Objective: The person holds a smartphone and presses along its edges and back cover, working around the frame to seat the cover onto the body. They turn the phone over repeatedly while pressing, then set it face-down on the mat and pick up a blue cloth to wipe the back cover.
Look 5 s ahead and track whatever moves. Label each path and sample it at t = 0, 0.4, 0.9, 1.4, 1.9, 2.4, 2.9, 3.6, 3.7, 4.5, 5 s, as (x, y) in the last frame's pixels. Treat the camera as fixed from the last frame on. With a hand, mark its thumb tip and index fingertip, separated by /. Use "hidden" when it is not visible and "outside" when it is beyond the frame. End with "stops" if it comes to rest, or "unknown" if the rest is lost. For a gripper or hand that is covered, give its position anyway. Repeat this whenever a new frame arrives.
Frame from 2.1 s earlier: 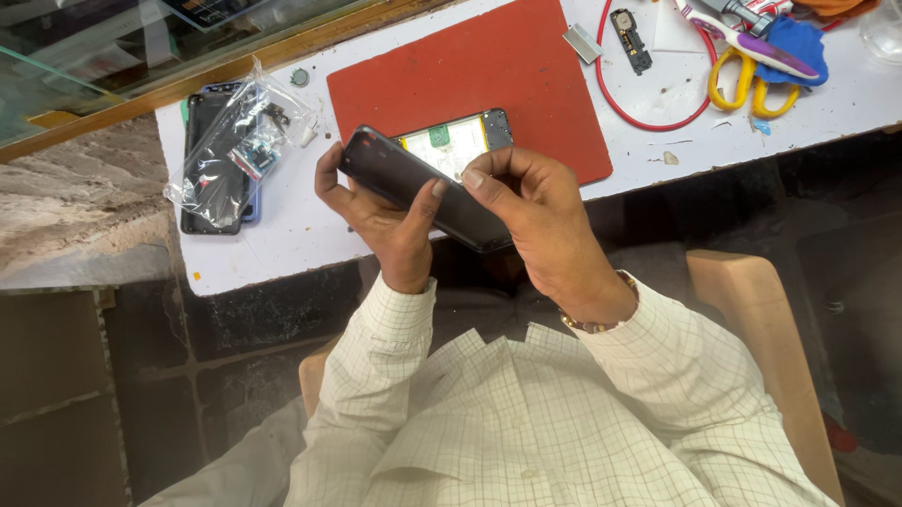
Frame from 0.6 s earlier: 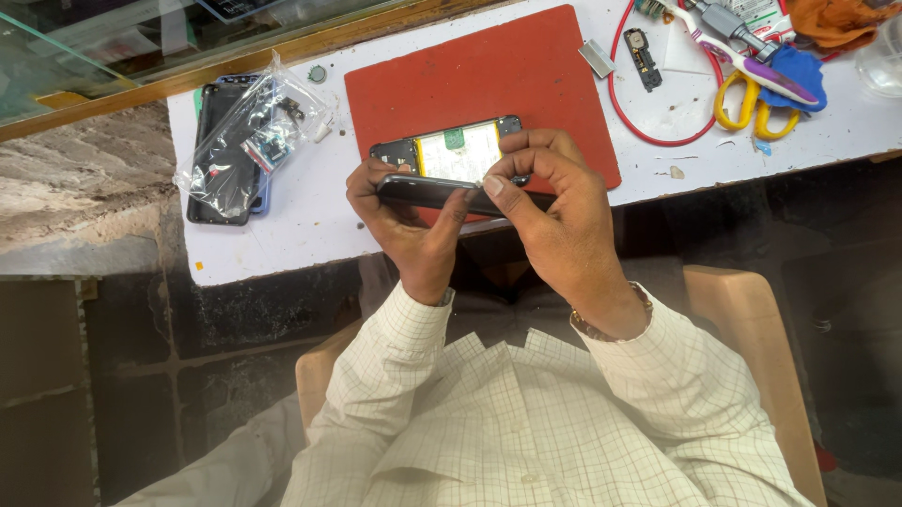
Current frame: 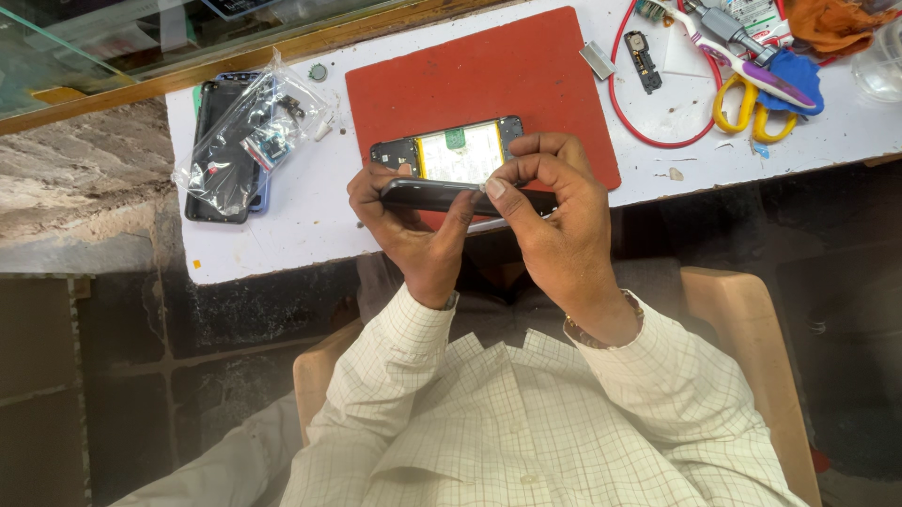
dark grey phone back cover: (465, 199) (467, 205) (474, 201) (469, 202) (462, 209) (469, 214) (485, 230) (482, 239) (482, 239) (481, 231) (483, 228)
left hand: (472, 195)/(395, 180) (473, 200)/(396, 190) (479, 194)/(397, 184) (483, 200)/(402, 184) (464, 200)/(385, 166) (462, 199)/(402, 174) (457, 193)/(429, 169) (472, 202)/(438, 166) (473, 202)/(438, 165) (475, 198)/(433, 167) (472, 195)/(431, 168)
right hand: (492, 188)/(497, 184) (492, 191)/(514, 181) (537, 174)/(518, 176) (494, 196)/(499, 183) (619, 184)/(633, 163) (689, 178)/(697, 175) (602, 190)/(593, 186) (485, 196)/(483, 197) (484, 196)/(483, 197) (487, 200)/(483, 200) (486, 192)/(476, 199)

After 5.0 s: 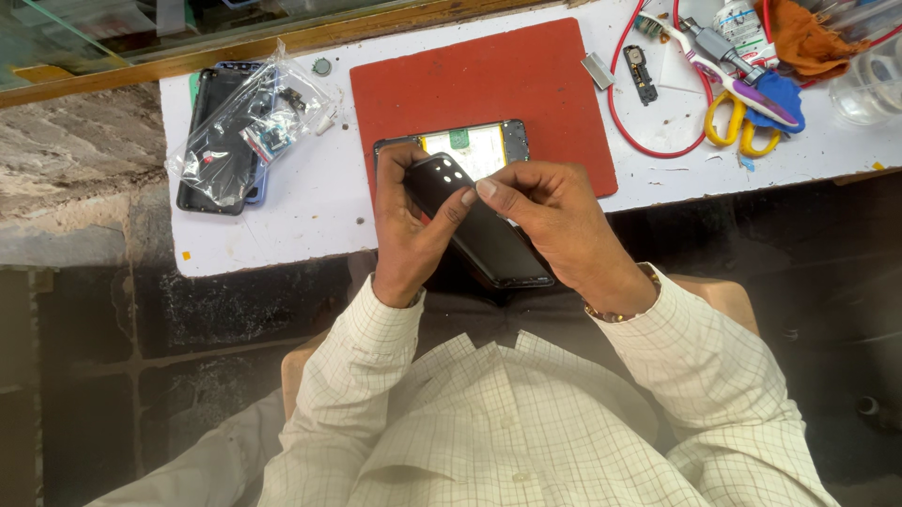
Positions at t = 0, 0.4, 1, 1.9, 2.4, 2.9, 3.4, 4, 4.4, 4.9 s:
dark grey phone back cover: (481, 225) (473, 194) (496, 202) (520, 220) (527, 202) (530, 210) (528, 180) (400, 177) (301, 158) (300, 161)
left hand: (472, 191)/(431, 162) (443, 149)/(411, 143) (438, 172)/(420, 147) (491, 176)/(494, 164) (475, 169)/(483, 154) (482, 183)/(490, 167) (439, 134)/(423, 83) (377, 190)/(398, 142) (269, 165)/(299, 123) (265, 165)/(291, 123)
right hand: (487, 189)/(475, 196) (519, 168)/(506, 156) (510, 163)/(517, 160) (522, 178)/(524, 167) (543, 167)/(534, 159) (543, 178)/(533, 172) (549, 155)/(538, 152) (463, 163)/(461, 152) (476, 183)/(458, 109) (485, 153)/(483, 128)

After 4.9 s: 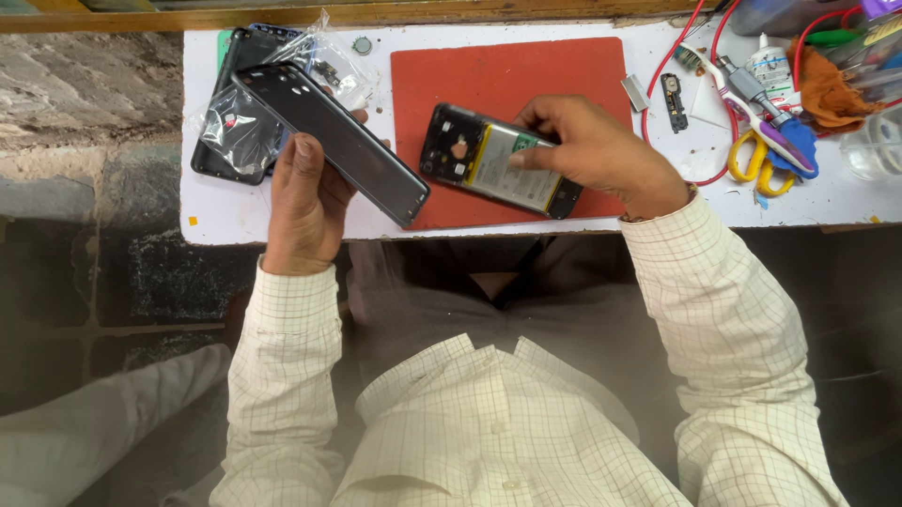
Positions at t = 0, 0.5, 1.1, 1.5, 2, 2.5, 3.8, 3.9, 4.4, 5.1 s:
dark grey phone back cover: (334, 144) (425, 165) (426, 164) (432, 163) (421, 156) (451, 134) (527, 137) (526, 137) (514, 113) (517, 104)
smartphone body with battery: (502, 163) (513, 121) (473, 138) (451, 130) (421, 150) (450, 134) (526, 113) (525, 114) (518, 95) (515, 124)
left hand: (302, 142)/(327, 103) (404, 168)/(430, 144) (411, 165)/(436, 140) (420, 163)/(440, 141) (432, 165)/(444, 138) (436, 131)/(449, 108) (456, 143)/(467, 116) (456, 140)/(457, 129) (427, 113)/(430, 110) (433, 98)/(443, 84)
right hand: (516, 162)/(515, 137) (535, 131)/(528, 91) (492, 150)/(493, 109) (468, 167)/(471, 113) (442, 207)/(440, 136) (486, 183)/(470, 112) (570, 165)/(550, 112) (571, 166)/(551, 116) (568, 141)/(563, 108) (579, 87)/(562, 75)

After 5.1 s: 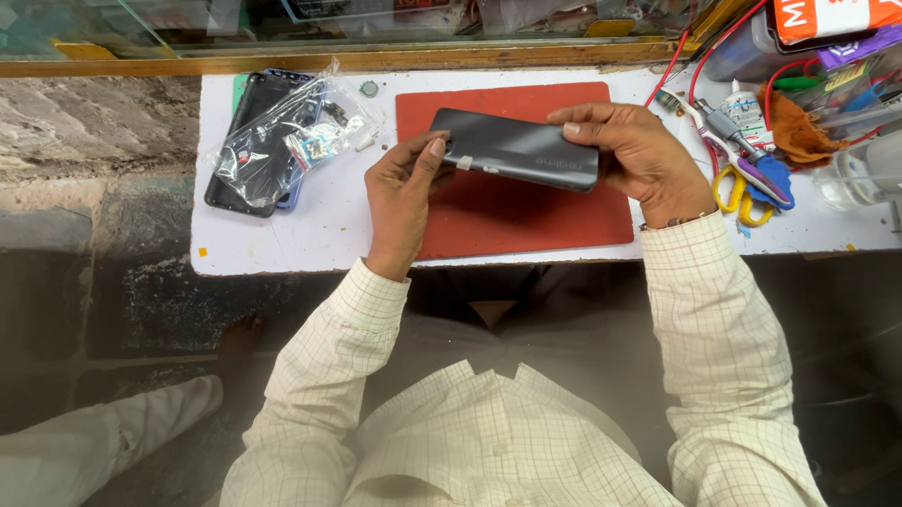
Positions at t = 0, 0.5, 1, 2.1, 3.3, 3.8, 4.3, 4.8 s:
dark grey phone back cover: (514, 148) (532, 138) (552, 121) (546, 125) (543, 144) (534, 141) (510, 136) (502, 127)
smartphone body with battery: (514, 169) (533, 156) (553, 145) (546, 120) (543, 138) (534, 135) (510, 131) (502, 122)
left hand: (437, 144)/(445, 131) (469, 161)/(460, 127) (494, 131)/(498, 98) (519, 131)/(524, 109) (523, 143)/(522, 121) (523, 143)/(521, 121) (499, 139)/(498, 120) (484, 125)/(478, 98)
right hand: (572, 132)/(556, 121) (595, 109)/(583, 103) (621, 77)/(601, 77) (569, 138)/(581, 108) (570, 150)/(571, 124) (549, 144)/(552, 127) (524, 140)/(527, 122) (522, 130)/(526, 116)

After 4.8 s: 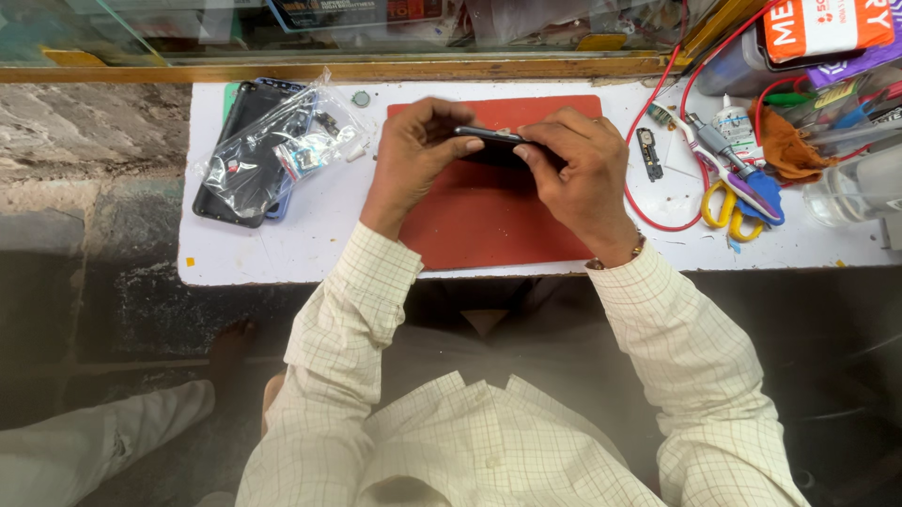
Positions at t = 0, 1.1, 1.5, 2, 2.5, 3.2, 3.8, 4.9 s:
dark grey phone back cover: (499, 144) (553, 150) (577, 154) (583, 151) (565, 179) (560, 185) (550, 185) (502, 172)
smartphone body with battery: (499, 138) (553, 145) (577, 149) (584, 147) (565, 176) (560, 184) (551, 182) (502, 169)
left hand: (481, 140)/(475, 114) (526, 154)/(530, 129) (557, 152)/(562, 128) (568, 168)/(577, 133) (574, 179)/(580, 162) (573, 194)/(569, 175) (548, 180)/(548, 168) (467, 157)/(478, 138)
right hand: (518, 147)/(522, 134) (567, 163)/(583, 134) (591, 167)/(604, 137) (611, 166)/(636, 138) (596, 182)/(609, 155) (597, 200)/(604, 179) (566, 183)/(570, 169) (478, 163)/(476, 147)

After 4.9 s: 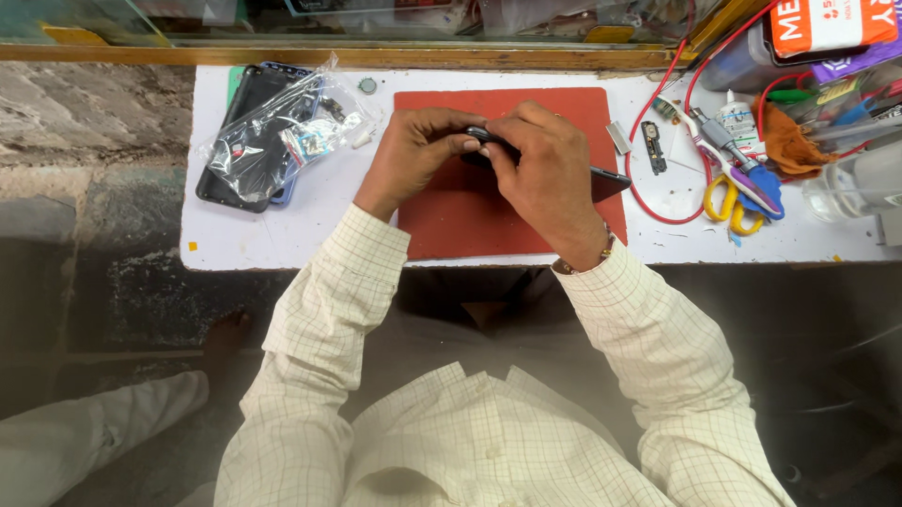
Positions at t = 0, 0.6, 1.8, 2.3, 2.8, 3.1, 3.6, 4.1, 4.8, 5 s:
dark grey phone back cover: (510, 155) (486, 144) (523, 154) (531, 157) (516, 152) (523, 156) (532, 158) (543, 161) (546, 112) (543, 132)
smartphone body with battery: (510, 152) (486, 142) (523, 157) (531, 161) (516, 156) (523, 159) (532, 162) (542, 165) (541, 116) (540, 134)
left hand: (475, 139)/(486, 121) (468, 144)/(477, 127) (498, 154)/(502, 137) (498, 153)/(501, 135) (508, 154)/(513, 140) (511, 155)/(511, 142) (512, 155)/(510, 141) (509, 154)/(507, 140) (524, 123)/(521, 86) (523, 131)/(514, 88)
right hand: (487, 145)/(487, 128) (486, 147)/(485, 137) (543, 163)/(552, 141) (559, 167)/(570, 148) (521, 156)/(526, 142) (532, 161)/(543, 143) (554, 165)/(567, 147) (575, 171)/(589, 156) (575, 149)/(601, 110) (563, 160)/(575, 137)

